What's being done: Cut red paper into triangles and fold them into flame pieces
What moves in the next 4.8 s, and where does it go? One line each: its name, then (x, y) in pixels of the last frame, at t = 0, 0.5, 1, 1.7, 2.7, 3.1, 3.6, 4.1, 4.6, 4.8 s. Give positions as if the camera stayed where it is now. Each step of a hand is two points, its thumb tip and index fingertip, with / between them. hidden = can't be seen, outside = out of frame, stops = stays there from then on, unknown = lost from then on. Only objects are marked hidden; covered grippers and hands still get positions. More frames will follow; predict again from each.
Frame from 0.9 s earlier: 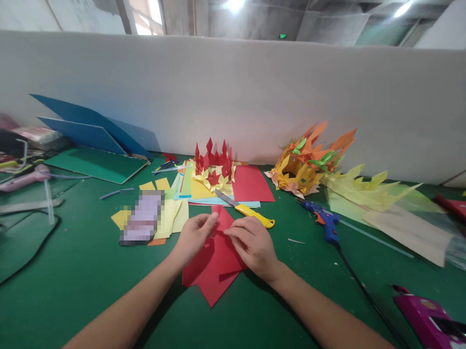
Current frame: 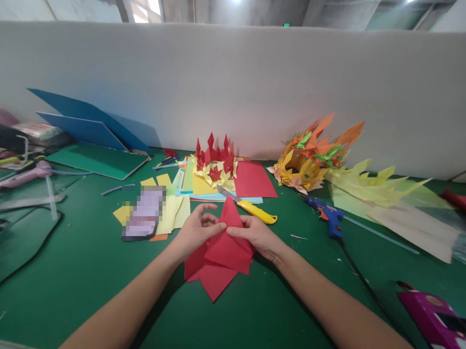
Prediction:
red paper sheet folded into a triangle: (229, 243) (232, 246) (234, 248) (233, 250) (232, 253) (233, 253) (232, 253) (235, 252) (235, 255) (235, 256)
left hand: (226, 224)/(217, 210) (228, 231)/(221, 218) (228, 236)/(224, 225) (227, 237)/(219, 227) (228, 240)/(228, 237) (229, 243)/(218, 232) (227, 246)/(218, 231) (225, 250)/(219, 233) (223, 249)/(230, 238) (220, 250)/(235, 239)
right hand: (226, 229)/(223, 223) (227, 225)/(224, 223) (231, 218)/(228, 220) (230, 221)/(228, 221) (232, 217)/(231, 222) stops

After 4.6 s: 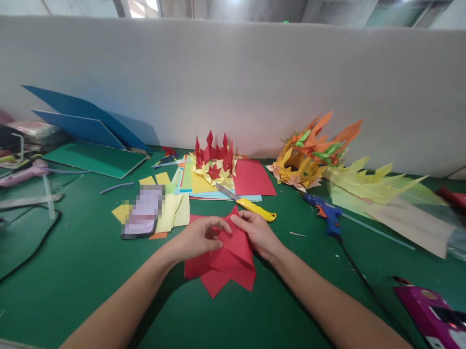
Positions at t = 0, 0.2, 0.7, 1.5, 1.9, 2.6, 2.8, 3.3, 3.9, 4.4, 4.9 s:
red paper sheet folded into a triangle: (234, 252) (234, 254) (233, 258) (229, 262) (229, 264) (230, 266) (231, 259) (230, 248) stops
left hand: (222, 246)/(229, 236) (219, 248)/(234, 237) (224, 251)/(236, 238) (225, 245)/(236, 237) (226, 248)/(238, 238) (226, 249)/(242, 238) (225, 244)/(237, 229) (228, 236)/(236, 213) (227, 235)/(234, 211) stops

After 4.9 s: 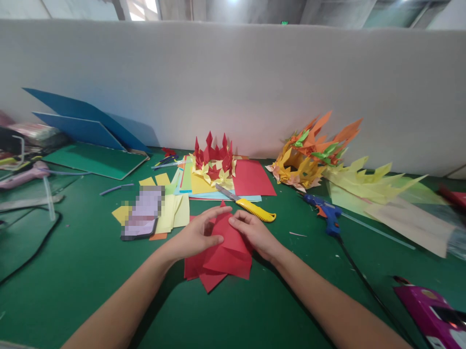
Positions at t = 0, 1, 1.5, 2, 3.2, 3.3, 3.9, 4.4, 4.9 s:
red paper sheet folded into a triangle: (228, 246) (218, 208) (233, 213) (220, 242) (217, 245) (217, 245) (217, 242) stops
left hand: (228, 238)/(233, 209) (211, 208)/(198, 182) (217, 206)/(216, 196) (218, 217)/(209, 208) (204, 245)/(220, 223) (202, 252)/(220, 223) (215, 222)/(219, 226) (216, 235)/(215, 232) (211, 236)/(216, 230)
right hand: (228, 218)/(234, 225) (244, 208)/(228, 213) (235, 214)/(238, 207) (230, 240)/(216, 240) (232, 256)/(223, 256) (233, 256)/(224, 256) (229, 239)/(227, 242) (225, 233)/(228, 232) (221, 232)/(230, 232)

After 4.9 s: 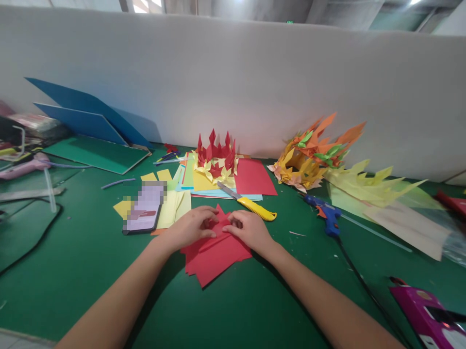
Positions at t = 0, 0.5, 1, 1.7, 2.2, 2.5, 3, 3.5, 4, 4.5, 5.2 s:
red paper sheet folded into a triangle: (216, 236) (217, 236) (218, 236) (218, 236) (216, 237) (212, 243) (223, 225) (216, 240) (221, 234) (224, 234) (226, 237)
yellow utility knife: (249, 204) (249, 204) (249, 204) (249, 204) (249, 204) (249, 204) (249, 204) (249, 204) (247, 202) (247, 204) (251, 222)
left hand: (211, 232)/(217, 227) (210, 232)/(221, 229) (207, 231)/(222, 230) (210, 235)/(221, 232) (211, 235)/(221, 232) (212, 235)/(220, 235) (205, 236)/(221, 232) (211, 235)/(222, 233) (218, 241)/(221, 231) (219, 242)/(223, 233) (221, 243)/(223, 242)
right hand: (221, 229)/(230, 229) (225, 227)/(232, 230) (230, 229)/(236, 232) (230, 231)/(236, 231) (227, 235)/(234, 239) (214, 241)/(222, 244) (196, 253)/(200, 252) (231, 236)/(237, 242) (249, 214)/(249, 214) (257, 213)/(251, 198) (253, 228)/(249, 230)

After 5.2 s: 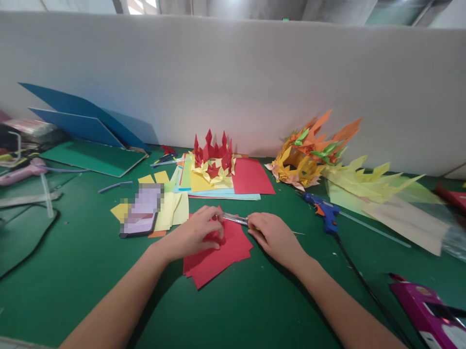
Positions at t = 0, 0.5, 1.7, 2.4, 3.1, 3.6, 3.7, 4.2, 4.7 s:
red paper sheet folded into a triangle: (224, 238) (221, 237) (217, 240) (217, 241) stops
yellow utility knife: (248, 222) (255, 228) (259, 228) (256, 232) (252, 233) (250, 234) stops
left hand: (218, 244)/(220, 243) (220, 245)/(218, 239) (210, 228)/(223, 229) (210, 228)/(223, 228) (212, 229)/(215, 236) (213, 229)/(216, 238) (211, 230)/(216, 239) (205, 249)/(217, 239) (201, 235)/(216, 240)
right hand: (251, 228)/(247, 231) (256, 227)/(240, 227) (258, 231)/(243, 233) (254, 235)/(237, 236) (250, 237)/(234, 237) (251, 238)/(234, 239) stops

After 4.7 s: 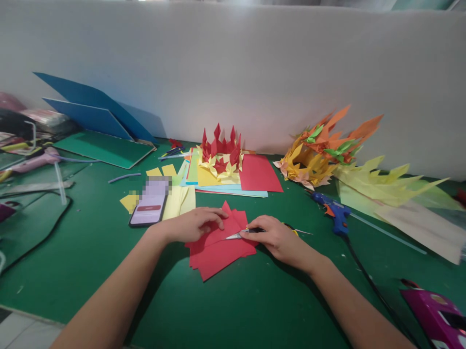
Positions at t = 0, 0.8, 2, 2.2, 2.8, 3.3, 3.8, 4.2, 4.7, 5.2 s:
red paper sheet folded into a triangle: (221, 238) (219, 239) (221, 243) (225, 243) (223, 247) (226, 246) (240, 223) (246, 190) stops
yellow utility knife: (256, 231) (247, 235) (254, 213) (254, 210) (265, 222) (265, 222) (265, 222) (265, 222) (258, 219) (273, 216)
narrow red paper strip: hidden hidden (226, 229) (226, 229) (206, 200) (204, 196) (203, 193) (205, 195) stops
left hand: (207, 228)/(222, 234) (207, 226)/(222, 234) (220, 236)/(223, 231) (220, 242)/(226, 227) (203, 199)/(204, 197) (204, 197)/(206, 195) (213, 205)/(220, 205) (198, 201)/(208, 196) (202, 200)/(207, 191) (198, 199)/(206, 200)
right hand: (255, 236)/(237, 235) (245, 238)/(229, 238) (263, 220)/(248, 213) (261, 217)/(249, 209) (233, 239)/(224, 227) (242, 237)/(232, 239) (257, 217)/(256, 214) (260, 210)/(254, 193) (261, 222)/(252, 211) (237, 240)/(234, 220)

